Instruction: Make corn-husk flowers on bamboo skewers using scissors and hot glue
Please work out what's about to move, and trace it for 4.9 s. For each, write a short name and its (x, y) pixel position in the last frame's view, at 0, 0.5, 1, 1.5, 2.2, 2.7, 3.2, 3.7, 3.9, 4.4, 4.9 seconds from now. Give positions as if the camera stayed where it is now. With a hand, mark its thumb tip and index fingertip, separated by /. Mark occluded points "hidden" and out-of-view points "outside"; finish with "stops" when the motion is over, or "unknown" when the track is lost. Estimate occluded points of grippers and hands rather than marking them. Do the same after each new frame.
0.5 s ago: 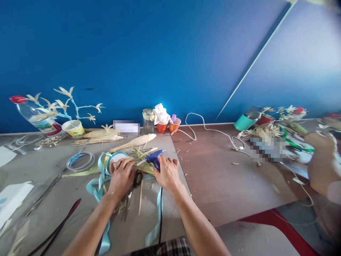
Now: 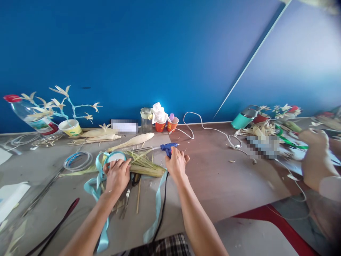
narrow pale corn-husk strip: (132, 161) (132, 159) (140, 162) (161, 151) (143, 161) (142, 161) (143, 161) (140, 162) (140, 162) (141, 163) (141, 165)
left hand: (129, 165)/(131, 160) (127, 162)/(128, 161) (131, 165)/(134, 164) (128, 165)/(129, 160) (144, 171)/(142, 175) (142, 169)/(141, 177) (142, 170)/(142, 177) (141, 170)/(139, 173) (140, 169)/(139, 174) (140, 169)/(139, 176) (141, 172)/(139, 175)
right hand: (168, 155)/(171, 149) (164, 153)/(166, 148) (148, 162)/(143, 163) (162, 151)/(158, 153) (141, 168)/(144, 169) (143, 167)/(143, 169) (141, 169)/(144, 172) (139, 172)/(143, 174) (142, 171)/(143, 174) stops

